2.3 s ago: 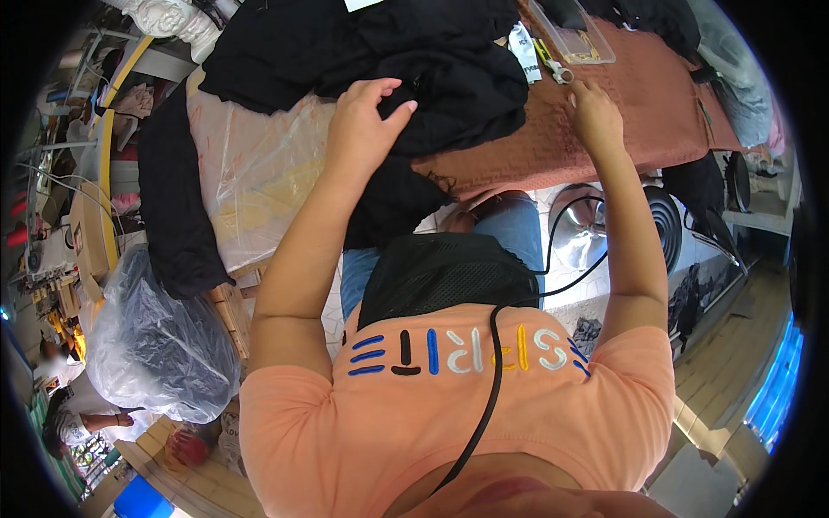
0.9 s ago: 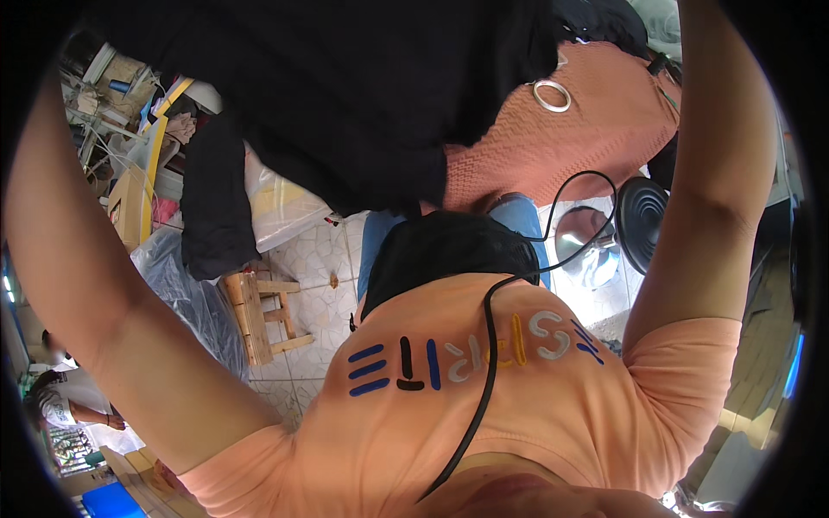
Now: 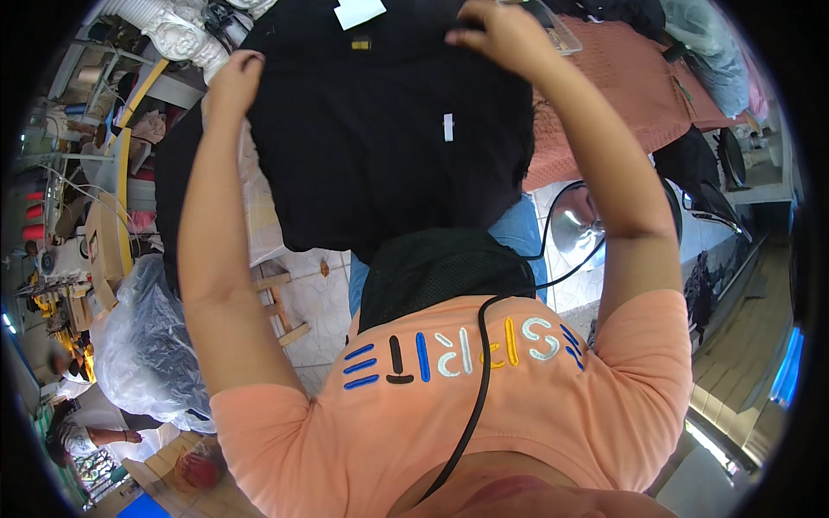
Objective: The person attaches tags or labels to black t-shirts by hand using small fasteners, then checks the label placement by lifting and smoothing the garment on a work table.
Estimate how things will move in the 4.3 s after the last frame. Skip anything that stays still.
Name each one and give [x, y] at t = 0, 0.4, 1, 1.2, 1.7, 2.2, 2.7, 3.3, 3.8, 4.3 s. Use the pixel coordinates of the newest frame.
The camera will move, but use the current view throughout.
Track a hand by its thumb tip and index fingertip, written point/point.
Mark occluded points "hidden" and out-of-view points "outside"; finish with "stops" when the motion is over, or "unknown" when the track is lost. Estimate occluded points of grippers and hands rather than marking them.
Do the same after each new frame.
black t-shirt: [389, 142] [395, 145] [401, 141] [406, 145] [406, 142] [409, 141] [414, 143] [415, 145] [418, 146] [393, 153]
left hand: [257, 62]/[249, 58] [435, 106]/[414, 98] [423, 96]/[406, 92] [431, 90]/[414, 90] [420, 76]/[412, 84] [431, 77]/[423, 75] [447, 84]/[448, 68] [454, 93]/[459, 78] [456, 92]/[458, 72] [324, 110]/[323, 102]
right hand: [466, 25]/[481, 12] [490, 129]/[494, 112] [492, 128]/[496, 114] [490, 128]/[495, 113] [490, 127]/[495, 113] [491, 111]/[496, 102] [483, 96]/[485, 88] [492, 76]/[495, 75] [480, 85]/[482, 76] [484, 111]/[487, 107]

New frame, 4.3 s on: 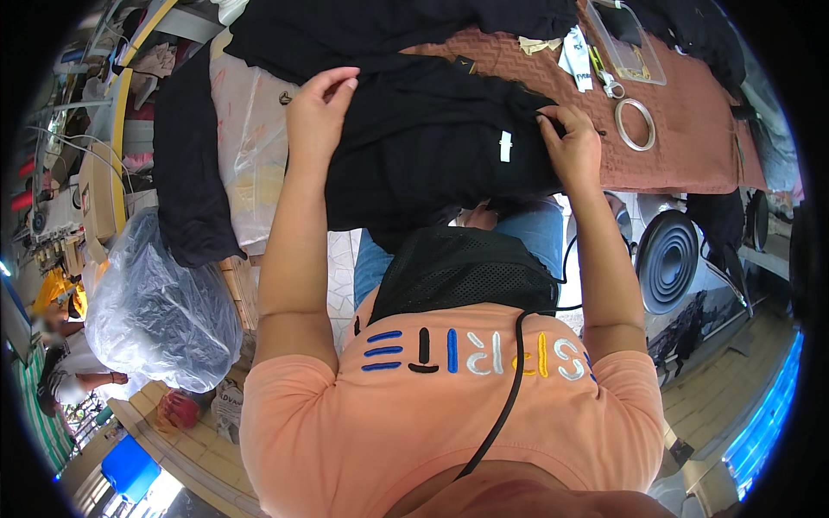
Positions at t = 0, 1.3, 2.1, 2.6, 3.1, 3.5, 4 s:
black t-shirt: [427, 149] [447, 155] [445, 141] [406, 150] [361, 162] [409, 146] [414, 147]
left hand: [349, 84]/[349, 72] [426, 142]/[422, 123] [186, 57]/[189, 42] unknown

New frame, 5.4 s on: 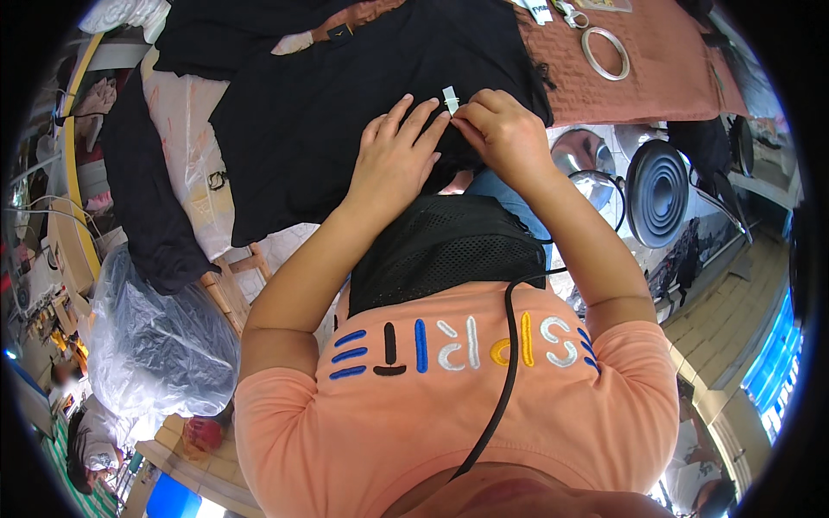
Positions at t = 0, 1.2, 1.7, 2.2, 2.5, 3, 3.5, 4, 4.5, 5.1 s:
black t-shirt: [356, 117] [410, 114] [410, 114] [410, 114] [380, 116] [378, 108] [341, 108] [350, 112] [345, 114] [352, 118]
small white tape strip: [451, 100] [497, 112] [645, 124] [633, 120] [637, 115] stops
left hand: [434, 159]/[447, 118] [471, 106]/[473, 95] [447, 88]/[452, 70] [334, 63]/[337, 47] [242, 95]/[227, 85] [244, 107]/[234, 103] [168, 91]/[161, 92] [216, 103]/[205, 107] [216, 102]/[207, 105] [214, 98]/[194, 108]
right hand: [461, 124]/[467, 116] [517, 131]/[524, 105] [645, 115]/[638, 129] [632, 109]/[643, 134] [530, 44]/[538, 37] [491, 26]/[503, 14] outside unknown

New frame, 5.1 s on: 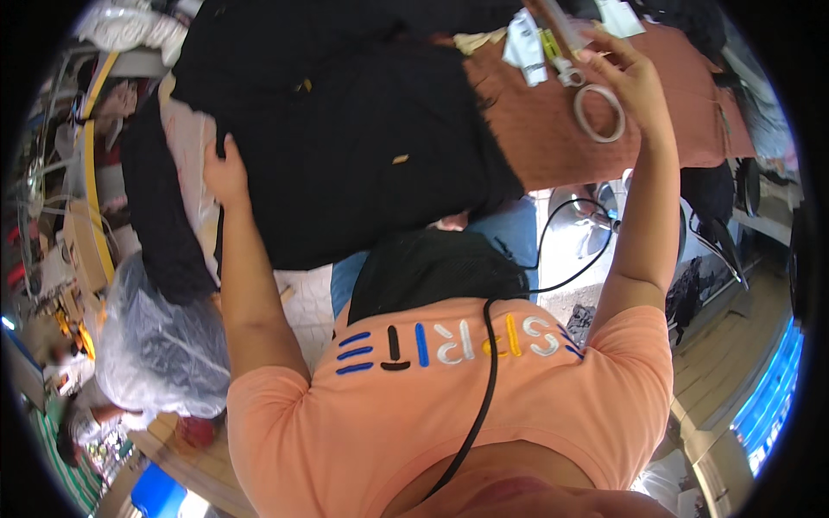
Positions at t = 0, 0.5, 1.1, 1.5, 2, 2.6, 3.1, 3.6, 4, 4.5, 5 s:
black t-shirt: [356, 162] [352, 161] [313, 136] [362, 135] [351, 109] [236, 199] [281, 220] [419, 384] [387, 174] [381, 174] [390, 162]
left hand: [228, 136]/[210, 142] [243, 145]/[233, 142] [111, 48]/[107, 38] [444, 244]/[451, 201] [516, 146]/[506, 132] unknown
right hand: [581, 57]/[579, 38] [451, 116]/[467, 87] unknown

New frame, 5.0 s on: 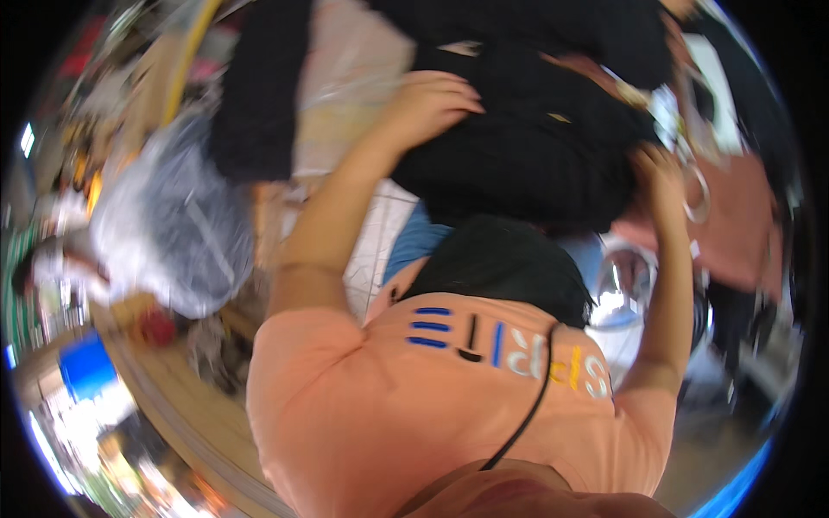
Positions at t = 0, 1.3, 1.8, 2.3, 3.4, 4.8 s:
black t-shirt: [525, 149] hidden [459, 58] outside [497, 105] [501, 48]

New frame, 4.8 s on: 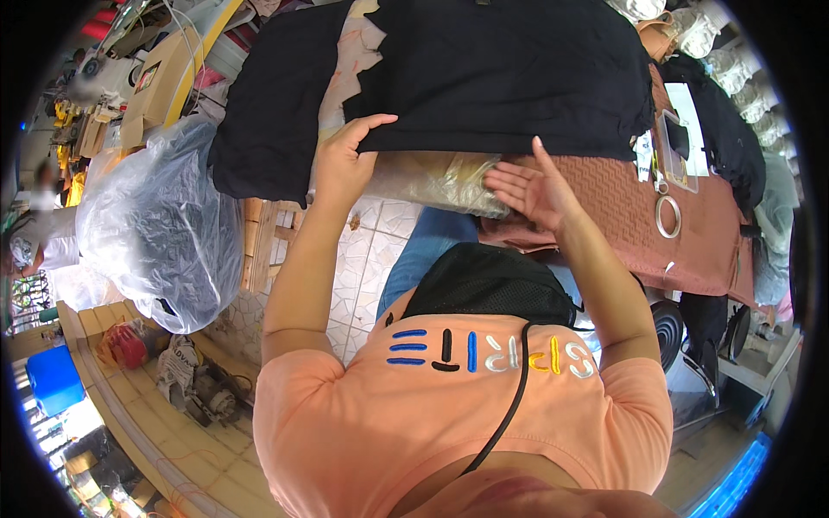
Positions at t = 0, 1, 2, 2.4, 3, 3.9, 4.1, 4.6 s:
black t-shirt: [499, 91] [219, 119] [275, 103] [280, 98] stops
black t-shirt: [501, 40] [501, 40] [501, 40] [501, 40] [514, 37] [540, 57] [565, 60] [576, 94]
left hand: [369, 151]/[391, 118] [87, 182]/[81, 177] [306, 186]/[299, 175] [418, 152]/[419, 138] [463, 156]/[467, 138] [467, 155]/[472, 138] [465, 155]/[470, 139] [509, 86]/[487, 66]
right hand: [531, 140]/[502, 161] outside outside [692, 107]/[685, 80] [561, 49]/[563, 35] [561, 138]/[561, 135] [650, 243]/[641, 223] [715, 457]/[717, 460]

